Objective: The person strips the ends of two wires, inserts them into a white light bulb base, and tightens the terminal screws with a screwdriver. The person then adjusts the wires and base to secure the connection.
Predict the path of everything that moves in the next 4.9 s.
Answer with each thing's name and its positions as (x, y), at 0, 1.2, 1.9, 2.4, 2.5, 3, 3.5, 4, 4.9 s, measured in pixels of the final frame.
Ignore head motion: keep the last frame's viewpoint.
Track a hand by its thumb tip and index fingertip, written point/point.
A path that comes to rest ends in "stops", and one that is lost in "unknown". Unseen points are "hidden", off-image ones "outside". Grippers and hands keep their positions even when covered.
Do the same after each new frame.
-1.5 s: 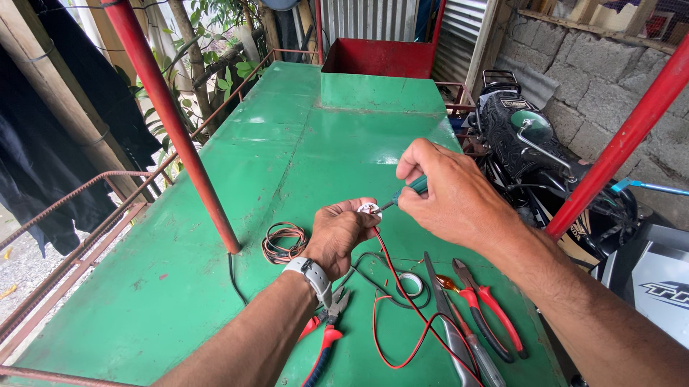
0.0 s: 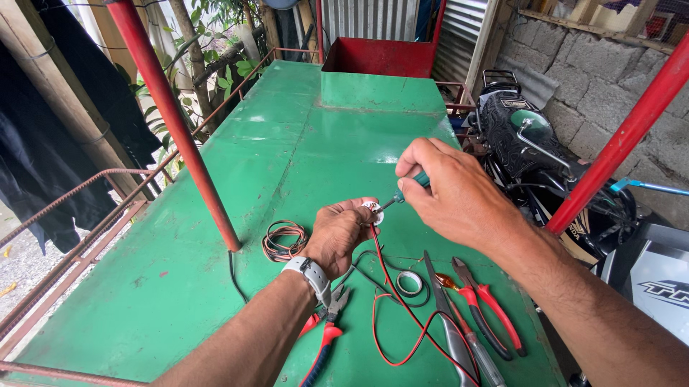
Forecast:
green-handled screwdriver: (407, 191) (407, 186) (405, 180) (403, 178) (404, 177) (404, 172) (407, 172) (407, 172) (413, 167)
left hand: (372, 213)/(375, 204) (374, 205)/(381, 207) (375, 208)/(384, 213) (374, 204)/(385, 213) (374, 203)/(385, 213) (373, 201)/(384, 212) stops
right hand: (399, 183)/(404, 168) (406, 181)/(409, 163) (410, 158)/(399, 141) (401, 161)/(399, 148) (404, 165)/(393, 140) (400, 156)/(389, 136) (415, 163)/(400, 140) (409, 158)/(406, 139) (417, 157)/(413, 140)

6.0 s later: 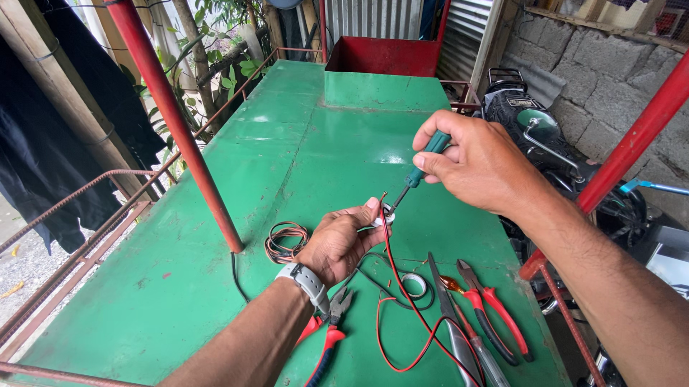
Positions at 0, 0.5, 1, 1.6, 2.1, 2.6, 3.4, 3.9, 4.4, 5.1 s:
green-handled screwdriver: (420, 172) (419, 173) (419, 170) (420, 170) (417, 167) (420, 165) (423, 156) (423, 157) (420, 159) (421, 164)
left hand: (373, 201)/(383, 211) (372, 198)/(382, 211) (373, 198)/(384, 210) (372, 197)/(384, 210) (372, 192)/(384, 205) (375, 191)/(387, 204) (371, 186)/(387, 199) (372, 186)/(386, 198) (371, 187)/(386, 200) (376, 188)/(388, 204)
right hand: (416, 160)/(420, 151) (417, 167)/(419, 153) (415, 159)/(424, 148) (414, 159)/(426, 151) (418, 161)/(426, 149) (411, 153)/(427, 140) (420, 140)/(424, 132) (421, 140)/(423, 128) (420, 146)/(422, 137) (421, 152)/(420, 135)

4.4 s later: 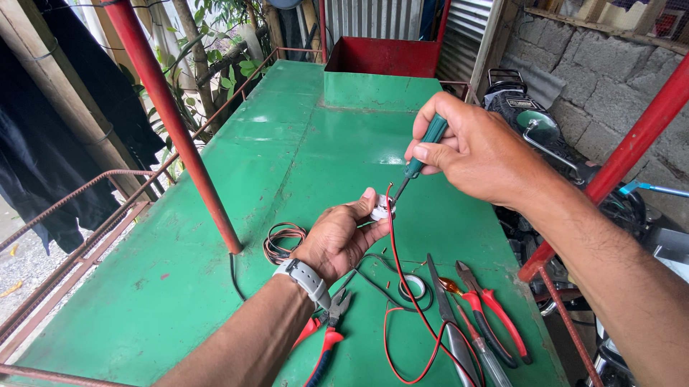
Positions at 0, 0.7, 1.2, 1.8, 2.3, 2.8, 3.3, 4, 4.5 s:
green-handled screwdriver: (419, 161) (420, 166) (458, 193) (438, 210) (428, 213) (440, 201) (462, 207) (457, 218) (454, 219)
white light bulb base: (382, 209) (381, 210) (386, 203) (391, 200) (390, 198) (392, 199) (401, 205) (406, 198) (407, 196)
left hand: (370, 189)/(385, 202) (375, 191)/(387, 206) (371, 185)/(388, 199) (381, 194)/(397, 194) (377, 192)/(390, 185) (385, 197)/(394, 188) (388, 201)/(398, 198) (409, 199)/(405, 196) (403, 195)/(400, 196)
right hand: (419, 148)/(421, 139) (421, 155)/(419, 137) (411, 181)/(412, 178) (401, 203)/(408, 195) (401, 205)/(406, 197) (404, 195)/(410, 192) (411, 194)/(407, 191) stops

